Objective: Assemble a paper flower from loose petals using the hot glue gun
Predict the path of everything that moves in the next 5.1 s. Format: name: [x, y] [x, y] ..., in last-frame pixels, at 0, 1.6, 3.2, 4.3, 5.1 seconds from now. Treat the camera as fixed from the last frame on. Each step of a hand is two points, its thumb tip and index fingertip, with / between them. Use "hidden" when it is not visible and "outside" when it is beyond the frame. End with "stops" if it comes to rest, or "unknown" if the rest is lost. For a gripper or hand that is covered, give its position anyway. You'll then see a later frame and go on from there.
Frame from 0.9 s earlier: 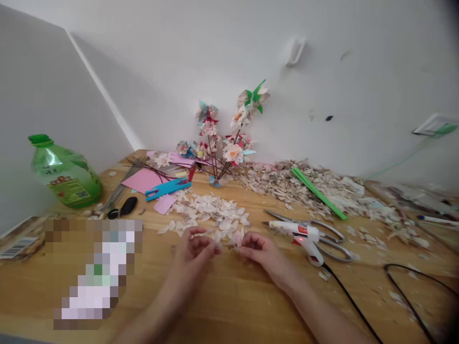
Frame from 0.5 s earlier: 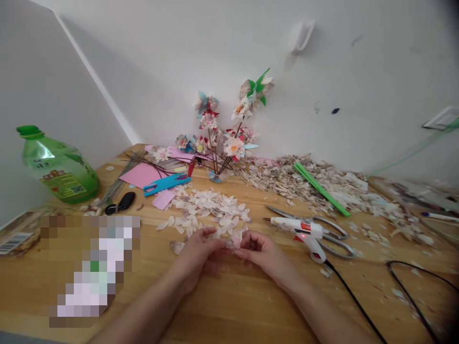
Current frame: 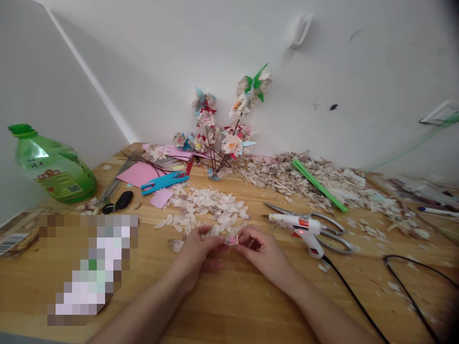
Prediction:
small paper flower with pink center: [232, 241] [238, 233] [241, 232] [237, 234] [238, 235]
left hand: [228, 236]/[213, 227] [226, 255]/[218, 225] unknown
right hand: [234, 245]/[239, 249] [241, 236]/[245, 243] [236, 238]/[246, 243] [237, 239]/[245, 247] [240, 236]/[246, 246]

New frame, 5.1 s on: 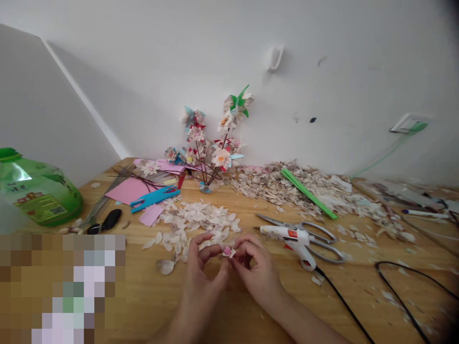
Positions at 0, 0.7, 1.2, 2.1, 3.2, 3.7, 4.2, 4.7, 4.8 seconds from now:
small paper flower with pink center: [228, 252] [230, 248] [231, 250] [225, 283] stops
smartphone with lit screen: [76, 293] [76, 293] [76, 293] [76, 293] hidden [66, 275] stops
left hand: [227, 260]/[211, 238] [226, 271]/[211, 233] [194, 244]/[184, 224] [172, 211]/[169, 204] unknown
right hand: [230, 253]/[237, 264] [233, 248]/[236, 259] [231, 255]/[234, 261] [234, 245]/[229, 243] [196, 239]/[186, 223] [231, 237]/[222, 228] unknown

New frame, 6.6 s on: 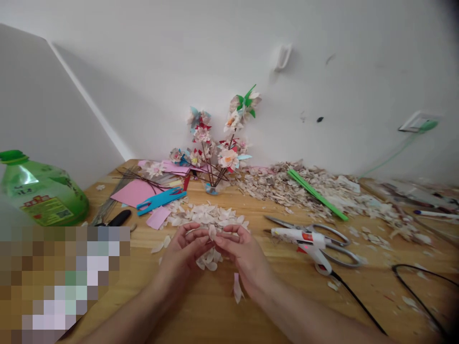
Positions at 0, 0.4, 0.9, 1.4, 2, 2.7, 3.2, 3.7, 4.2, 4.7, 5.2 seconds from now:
white hot glue gun: [306, 240] [306, 240] [306, 240] [306, 240] [306, 240] [306, 240] [306, 240] [300, 228] [268, 253] stops
single whitish petal: [212, 232] [214, 238] [214, 244] [216, 243] [220, 251] [219, 252] [221, 251] [223, 247] [219, 242] stops
left hand: [208, 237]/[198, 226] [211, 239]/[199, 229] [218, 247]/[207, 234] [215, 242]/[209, 228] [217, 249]/[206, 230] [217, 248]/[210, 231] [220, 249]/[213, 232] [219, 243]/[208, 225] [217, 240]/[205, 221] stops
right hand: [214, 237]/[227, 230] [217, 242]/[227, 235] [216, 242]/[223, 232] [220, 242]/[230, 233] [222, 253]/[230, 238] [250, 267]/[253, 256] [308, 262]/[315, 256] [278, 236]/[277, 232] [255, 260]/[269, 267] stops

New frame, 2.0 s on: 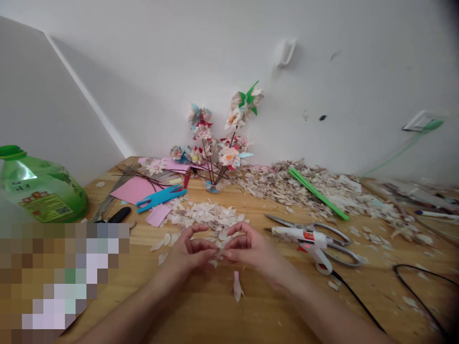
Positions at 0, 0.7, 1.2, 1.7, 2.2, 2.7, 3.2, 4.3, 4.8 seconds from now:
white hot glue gun: [307, 238] [307, 238] [307, 239] [301, 228] [269, 254] stops
single whitish petal: [220, 249] [219, 250] [221, 249] [223, 246] [219, 240] stops
left hand: [217, 247]/[206, 229] [217, 247]/[210, 230] [220, 247]/[213, 230] [219, 242]/[208, 223] stops
right hand: [222, 252]/[230, 237] [250, 266]/[254, 255] [308, 261]/[316, 256] [279, 235]/[278, 231] [256, 259]/[269, 266] [256, 258]/[271, 267] [256, 258]/[270, 266] [257, 258]/[273, 268] [260, 259]/[272, 268]

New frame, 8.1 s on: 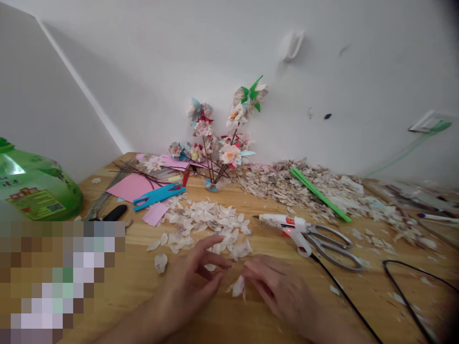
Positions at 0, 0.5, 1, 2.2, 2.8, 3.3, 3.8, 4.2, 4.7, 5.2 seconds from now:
small paper flower with pink center: [239, 286] [237, 287] [237, 290] [242, 272] [244, 267] [242, 275] [242, 276] [241, 273] [239, 271] [249, 278]
single whitish petal: [225, 272] [232, 284] hidden hidden hidden hidden hidden hidden hidden hidden
left hand: [222, 269]/[220, 237] [226, 286]/[237, 255] [226, 288]/[243, 259] [224, 276]/[219, 231] [223, 280]/[219, 229] [235, 273]/[220, 232] [240, 275]/[222, 234] [237, 273]/[224, 232] [193, 232]/[189, 206] [185, 220]/[175, 202]
right hand: [254, 282]/[242, 271] [252, 282]/[241, 280] [249, 286]/[240, 291] [249, 267]/[261, 256] [244, 268]/[265, 261] [238, 280]/[261, 265] [237, 276]/[261, 264] [238, 274]/[260, 263] [254, 267]/[248, 270] [260, 270]/[249, 271]

